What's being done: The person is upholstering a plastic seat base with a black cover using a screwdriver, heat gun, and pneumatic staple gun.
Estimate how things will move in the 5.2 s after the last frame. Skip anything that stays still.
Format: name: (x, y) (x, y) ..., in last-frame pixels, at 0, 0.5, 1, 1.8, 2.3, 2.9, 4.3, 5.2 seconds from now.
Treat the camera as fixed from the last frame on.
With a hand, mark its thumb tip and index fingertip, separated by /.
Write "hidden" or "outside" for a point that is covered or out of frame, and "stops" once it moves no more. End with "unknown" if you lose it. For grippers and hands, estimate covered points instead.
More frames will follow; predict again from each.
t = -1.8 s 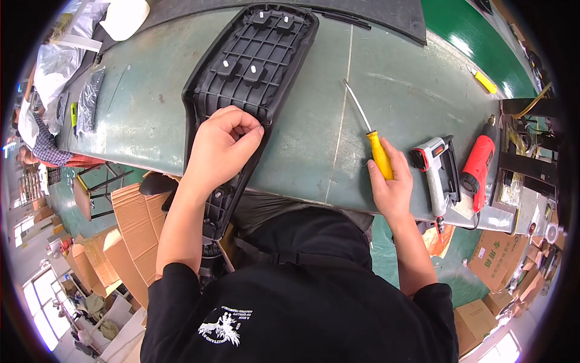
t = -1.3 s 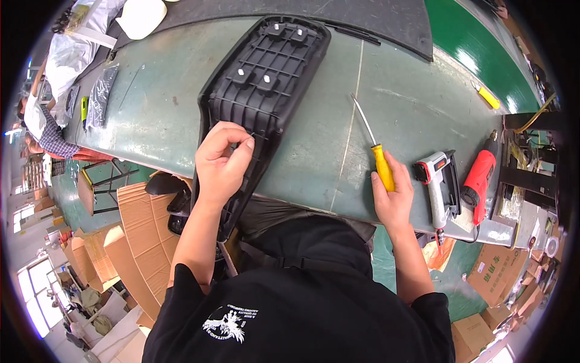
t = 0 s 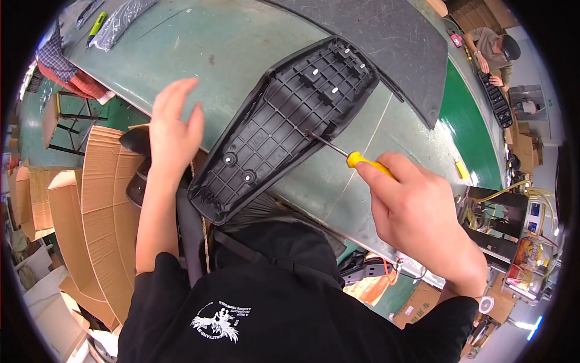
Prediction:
plastic seat base with black cover: (281, 127) (293, 113) (293, 120) (299, 114) (303, 217) (308, 207) (317, 176) (327, 164)
yellow-handled screwdriver: (353, 160) (356, 173) (429, 158) (413, 161) stops
left hand: (190, 103)/(189, 83) (288, 143)/(295, 124) (243, 113)/(239, 92) (304, 150)/(300, 144) (305, 181)/(305, 176) (313, 202)/(308, 204) (319, 178)/(317, 173) (321, 188)/(321, 175)
right hand: (379, 193)/(367, 172) (389, 207)/(373, 182) (432, 184)/(439, 164) (317, 145)/(311, 132) (306, 174)/(315, 186) (318, 181)/(324, 191) (325, 171)/(331, 180) (332, 192)/(343, 175)

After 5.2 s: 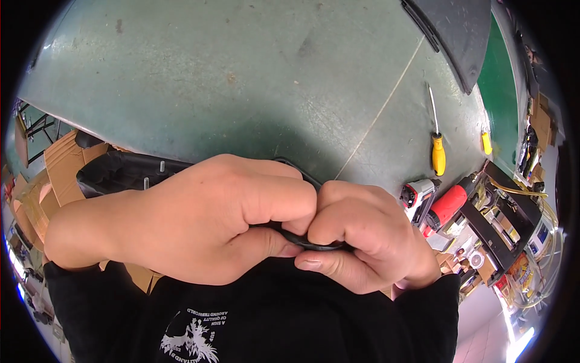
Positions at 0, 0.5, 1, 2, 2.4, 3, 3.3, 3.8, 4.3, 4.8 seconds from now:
plastic seat base with black cover: (285, 243) (299, 213) (312, 279) (338, 118) (334, 136) (330, 116) (317, 107) (334, 109) (324, 109) (327, 106)
red heat gun: (449, 203) (449, 203) (449, 203) (443, 186) (464, 259) (400, 274) (413, 254) (416, 271) (412, 278) (411, 272)
left hand: (283, 251)/(282, 238) (280, 175)/(283, 176) (269, 239)/(280, 205) (280, 56)/(284, 65) (303, 128)/(295, 86) (270, 160)/(248, 144) (267, 159)/(244, 148) (275, 161)/(252, 156) (278, 160)/(257, 154) (277, 156)/(255, 152)
right hand: (298, 265)/(316, 245) (326, 191)/(337, 176) (265, 240)/(287, 225) (432, 203)/(444, 197) (439, 271)/(438, 265) (349, 253)/(352, 236) (335, 248)/(334, 229) (392, 298)/(408, 288) (398, 305)/(413, 297) (398, 299)/(412, 294)

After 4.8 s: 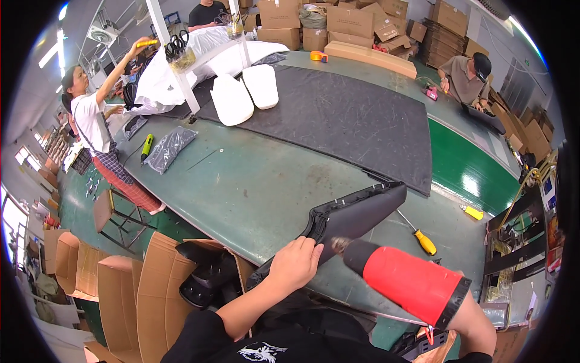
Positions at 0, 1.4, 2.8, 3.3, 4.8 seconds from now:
red heat gun: (406, 280) (419, 254) (421, 273) (423, 267) (414, 278)
right hand: (413, 306)/(412, 286) (419, 297)/(416, 274) (428, 283)/(424, 267) (424, 294)/(424, 273) (422, 304)/(423, 272)

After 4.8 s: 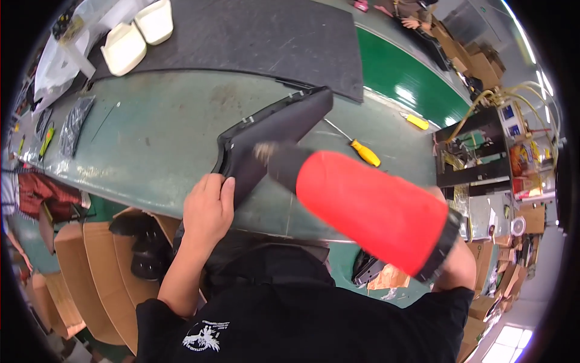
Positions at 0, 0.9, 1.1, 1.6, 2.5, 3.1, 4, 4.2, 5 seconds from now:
plastic seat base with black cover: (246, 152) (244, 156) (248, 152) (277, 152) (261, 173) (270, 247) (256, 223) (256, 217) (246, 214)
red heat gun: (362, 207) (373, 195) (372, 219) (423, 188) (422, 179) stops
left hand: (230, 182)/(222, 187) (234, 182)/(222, 187) (232, 181)/(221, 186) (270, 189)/(261, 164) (284, 215)/(274, 202) (279, 224)/(276, 215) (243, 193)/(237, 203) (237, 184)/(230, 196) (238, 182)/(238, 189)
right hand: (379, 239)/(372, 198) (390, 237)/(385, 190) (395, 237)/(395, 199) (431, 213)/(434, 197) (297, 220)/(289, 203) (270, 216)/(273, 210) (249, 200)/(263, 193) (239, 194)/(249, 190) (235, 171)/(246, 179)

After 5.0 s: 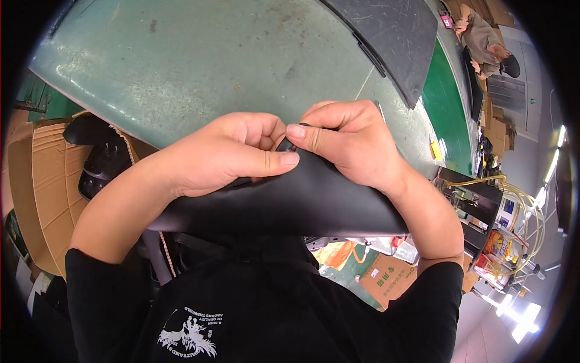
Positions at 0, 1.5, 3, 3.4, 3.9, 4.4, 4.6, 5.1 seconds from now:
plastic seat base with black cover: (285, 200) (277, 198) (289, 215) (288, 212) (301, 215) (277, 194) (165, 167) (285, 198)
left hand: (299, 155)/(287, 160) (278, 164)/(283, 163) (294, 176)/(281, 182) (292, 178)/(286, 173) (317, 193)/(308, 176) (320, 182)/(310, 170) (326, 179)/(307, 162) (320, 196)/(309, 173)
right hand: (289, 130)/(296, 144) (270, 140)/(277, 155) (286, 164)/(293, 178) (286, 162)/(296, 177) (296, 168)/(294, 174) (299, 161)/(293, 163) (293, 146)/(289, 150) (292, 164)/(288, 160)

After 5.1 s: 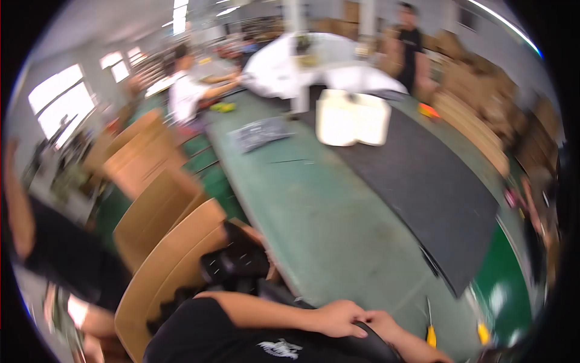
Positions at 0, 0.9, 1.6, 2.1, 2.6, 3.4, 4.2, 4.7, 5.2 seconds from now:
plastic seat base with black cover: (340, 340) (339, 344) (335, 343) (362, 327) (358, 329) (339, 331) (346, 326) (348, 314) (344, 311)
left hand: (361, 339)/(361, 327) (354, 339)/(344, 332) (356, 340)/(349, 333) (352, 345)/(346, 334) (354, 342)/(351, 331) (365, 322)/(349, 335) (352, 326)/(349, 324) (351, 305)/(350, 300) (347, 304)/(339, 304)
right hand: (354, 324)/(353, 322) (357, 333)/(354, 334) (359, 331)/(360, 334) (368, 352)/(380, 334) (362, 345)/(368, 336) (356, 347)/(359, 329) (367, 327)/(366, 311) (355, 305)/(355, 312) (358, 286)/(355, 293)

